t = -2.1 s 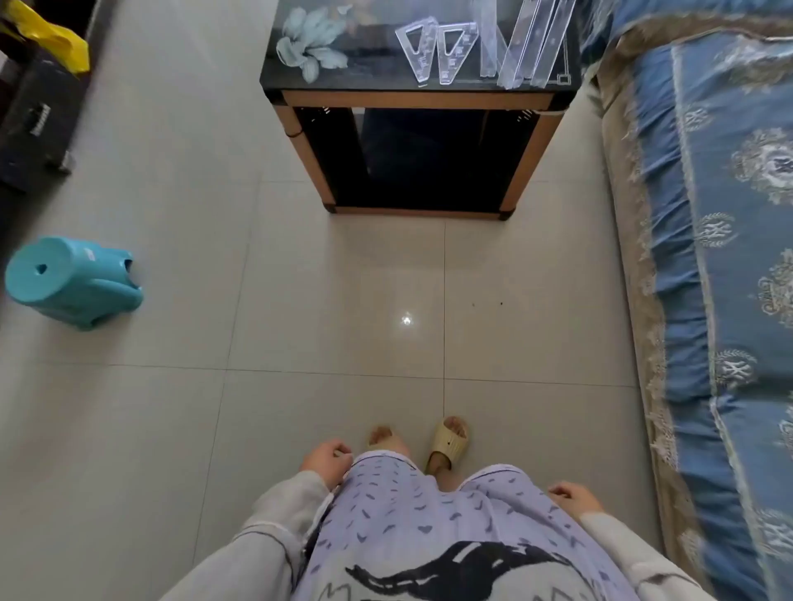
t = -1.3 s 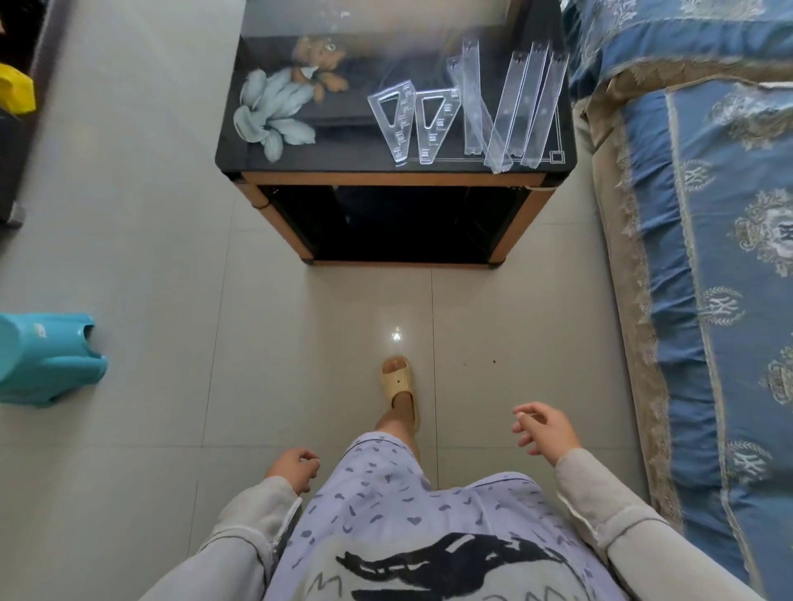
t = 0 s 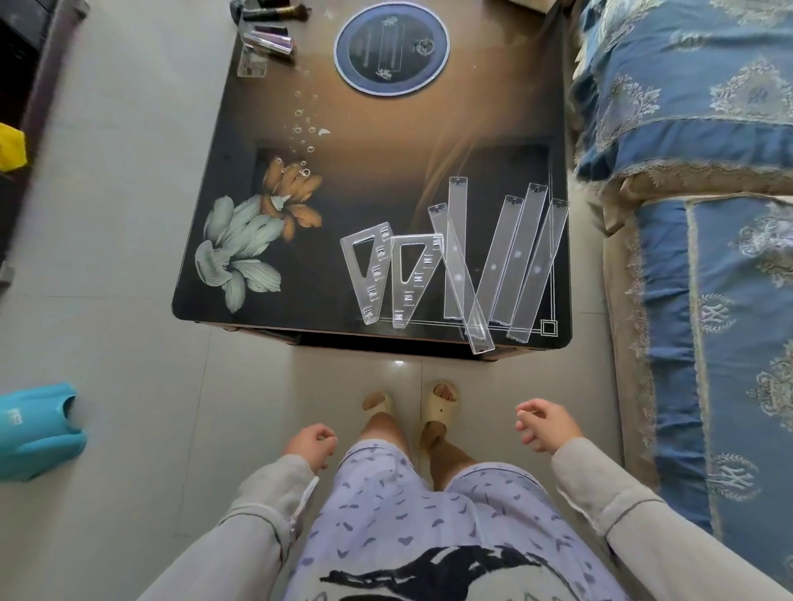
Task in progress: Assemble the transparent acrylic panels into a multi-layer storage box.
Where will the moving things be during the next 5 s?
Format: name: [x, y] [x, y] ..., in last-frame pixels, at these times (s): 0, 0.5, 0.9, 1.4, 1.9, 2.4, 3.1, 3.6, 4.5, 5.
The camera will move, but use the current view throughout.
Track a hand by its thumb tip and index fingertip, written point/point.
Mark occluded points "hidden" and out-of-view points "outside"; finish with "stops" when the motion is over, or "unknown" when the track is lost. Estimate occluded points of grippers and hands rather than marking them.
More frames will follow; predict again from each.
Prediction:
clear triangular side panel: [369, 269] [369, 269] [369, 269] [370, 253] [294, 253] [298, 239] [295, 238] [285, 232] [264, 229] [273, 223]
long clear acrylic shelf: [461, 279] [461, 279] [452, 266] [455, 259] [411, 266] [389, 285] [384, 289] [377, 291] [340, 291] [342, 292]
left hand: [328, 443]/[334, 442] [355, 330]/[358, 329] [382, 276]/[366, 260] [385, 265]/[365, 263] [295, 259]/[295, 247] [291, 250]/[300, 248] [289, 248]/[297, 251] [287, 243]/[292, 248] [274, 283]/[267, 277] [399, 315]/[394, 266]
right hand: [520, 415]/[514, 412] [485, 323]/[478, 315] [449, 273]/[470, 254] [447, 270]/[463, 258] [400, 279]/[403, 254] [371, 290]/[359, 265] [364, 294]/[348, 270] [361, 293]/[341, 271] [375, 290]/[366, 265] [411, 300]/[433, 288]

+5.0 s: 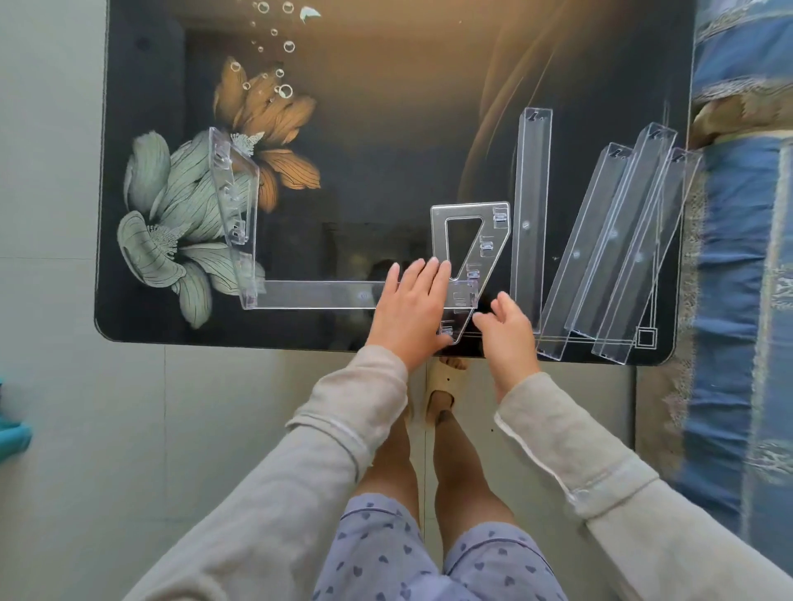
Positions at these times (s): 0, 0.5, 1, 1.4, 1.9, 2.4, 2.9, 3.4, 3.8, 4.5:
clear triangular side panel: [237, 211] [237, 211] [237, 211] [237, 211] [237, 211] [237, 211] [237, 211] [237, 211] [237, 211] [257, 212]
clear triangular side panel: [468, 258] [465, 250] [465, 239] [491, 235] [489, 230] [485, 230] [491, 233] [515, 231] stops
long clear acrylic shelf: [362, 294] [357, 298] [354, 298] [357, 300] [359, 301] [358, 302] [358, 303] [379, 305] stops
left hand: [450, 329]/[442, 256] [446, 320]/[432, 262] [451, 318]/[440, 276] [451, 322]/[453, 286] [455, 318]/[456, 287] [450, 322]/[454, 296] [450, 319]/[455, 292] [472, 326]/[477, 295] [343, 262]/[322, 228] [256, 271]/[262, 252]
right hand: [475, 315]/[498, 289] [479, 285]/[463, 288] [467, 263]/[479, 271] [483, 255]/[495, 269] [483, 249]/[496, 265] [480, 249]/[496, 271] [481, 252]/[496, 277] [499, 248]/[522, 281] [516, 222]/[543, 205] [522, 204]/[543, 203]

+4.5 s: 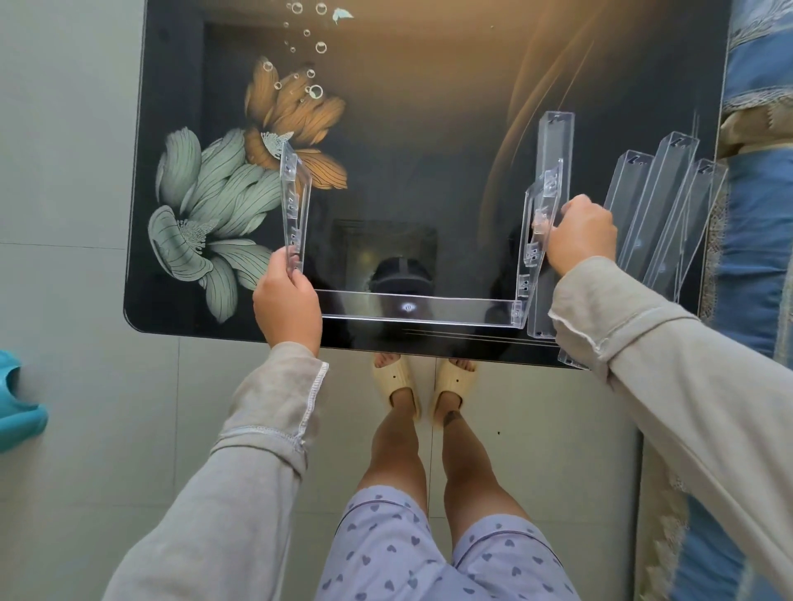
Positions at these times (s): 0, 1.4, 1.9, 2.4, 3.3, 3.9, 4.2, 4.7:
clear triangular side panel: [295, 213] [280, 220] [293, 214] [296, 214] [293, 214] [288, 223] stops
long clear acrylic shelf: [549, 223] [414, 282] [410, 282] [413, 278] [411, 279] [404, 279] [402, 278] [395, 280]
left hand: [286, 269]/[291, 251] [287, 287]/[288, 263] [297, 264]/[298, 272] [295, 266]/[294, 272] [303, 270]/[285, 254] [513, 296]/[514, 262] [511, 291]/[511, 257] [501, 292]/[503, 263]
right hand: [549, 213]/[569, 212] [399, 291]/[389, 255] [499, 297]/[509, 272] [534, 287]/[539, 273] [538, 279]/[533, 282] [541, 244]/[539, 260] [540, 242]/[541, 262] [527, 245]/[531, 262]

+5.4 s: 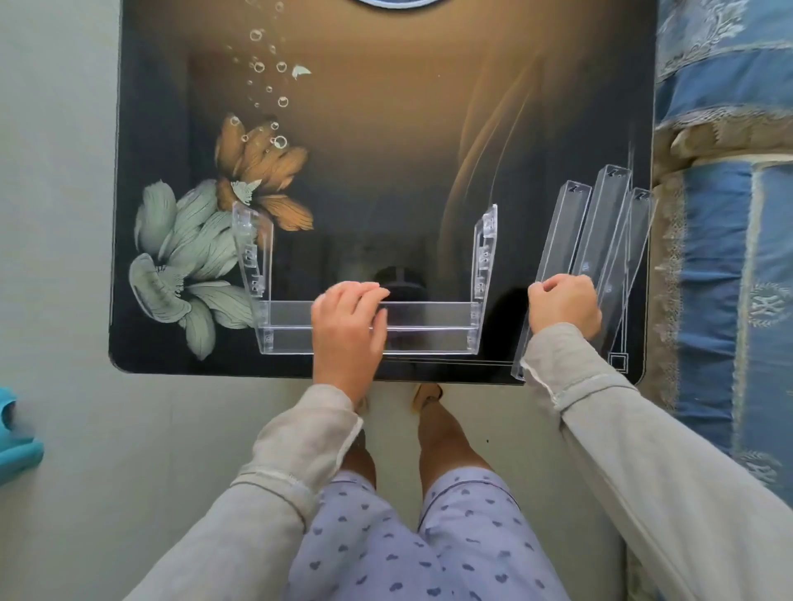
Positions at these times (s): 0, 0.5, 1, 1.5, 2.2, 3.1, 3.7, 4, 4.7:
long clear acrylic shelf: [551, 270] [466, 210] [382, 289] [377, 286] [373, 282] stops
left hand: [380, 313]/[380, 296] [241, 313]/[237, 293] [248, 312]/[253, 275] [251, 309]/[250, 274] [254, 272]/[258, 282] [256, 276]/[257, 281] [331, 280]/[312, 255] [467, 303]/[467, 262] [459, 299]/[465, 265]
right hand: [541, 280]/[536, 288] [465, 267]/[465, 269] [390, 316]/[371, 306] [381, 308]/[367, 302] [379, 307]/[369, 295] [484, 289]/[483, 281] [500, 278]/[491, 277] [486, 259]/[487, 262] [491, 259]/[489, 263]

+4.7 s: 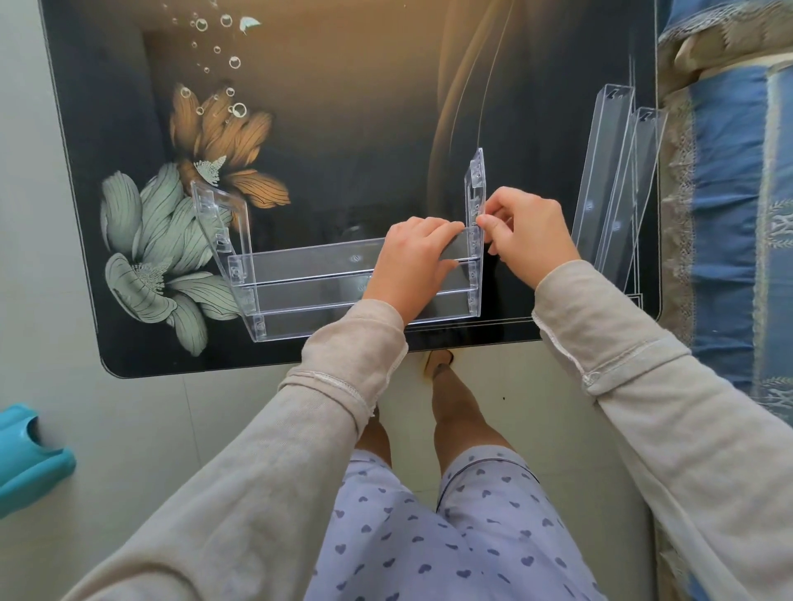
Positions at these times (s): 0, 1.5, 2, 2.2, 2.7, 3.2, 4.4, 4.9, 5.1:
clear triangular side panel: [229, 254] [229, 254] [229, 254] [229, 254] [229, 254] [229, 254] [209, 243] [212, 234] [215, 235]
clear triangular side panel: [475, 229] [476, 229] [474, 229] [477, 232] [460, 223] stops
long clear acrylic shelf: [598, 190] [598, 190] [598, 190] [598, 190] [590, 201] [535, 152] [345, 228] stops
left hand: [453, 259]/[455, 221] [454, 257]/[457, 219] [449, 258]/[455, 222] [450, 260]/[456, 222] [448, 263]/[448, 221] [251, 288]/[238, 250] [206, 256]/[210, 232] [210, 229]/[215, 236] [217, 227]/[215, 229]
right hand: [482, 209]/[481, 214] [482, 210]/[480, 213] [481, 211]/[479, 217] [481, 212]/[478, 219] [565, 242]/[562, 251] [533, 224]/[533, 226] [407, 239]/[386, 216] [400, 237]/[385, 203] [401, 245]/[389, 205]

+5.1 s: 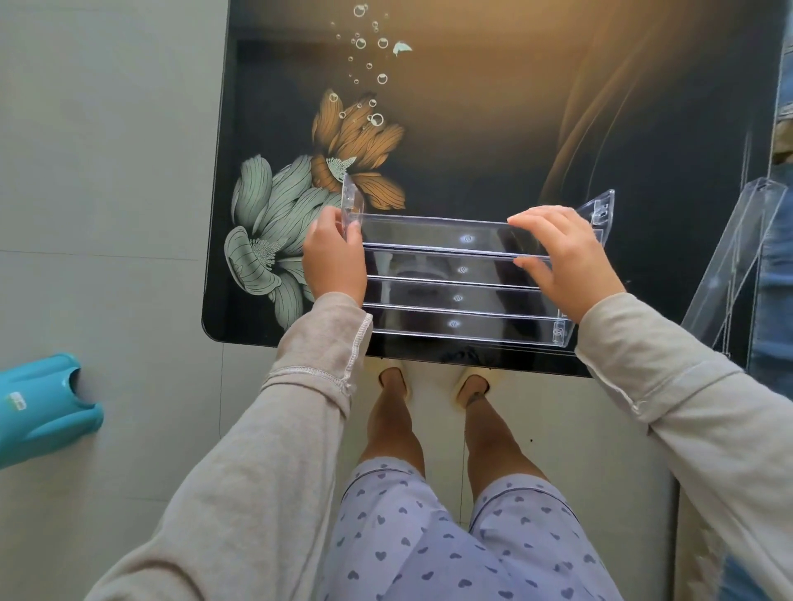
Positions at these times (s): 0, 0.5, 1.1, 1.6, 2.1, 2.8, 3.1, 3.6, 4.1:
clear triangular side panel: [352, 226] [355, 248] [355, 248] [355, 248] [355, 248] [351, 227] [350, 227] [348, 248] [351, 248]
clear triangular side panel: [592, 235] [592, 235] [601, 268] [610, 265] [597, 259] stops
long clear acrylic shelf: [729, 273] [729, 273] [729, 273] [729, 273] [729, 273] [706, 180] [544, 226] [481, 214] [487, 207]
left hand: [353, 220]/[346, 221] [554, 257]/[550, 219] [575, 252]/[579, 214] [567, 254]/[574, 218] [551, 258]/[551, 213] [345, 234]/[350, 230] [343, 237]/[341, 196] [343, 233]/[345, 189] [346, 230]/[350, 186]
right hand: [518, 263]/[514, 226] [620, 219]/[621, 202] [598, 214]/[590, 178] [597, 213]/[590, 175] [708, 269]/[767, 275] [673, 247]/[707, 206] [505, 239]/[514, 195] [445, 225]/[433, 169] [450, 217]/[430, 168]

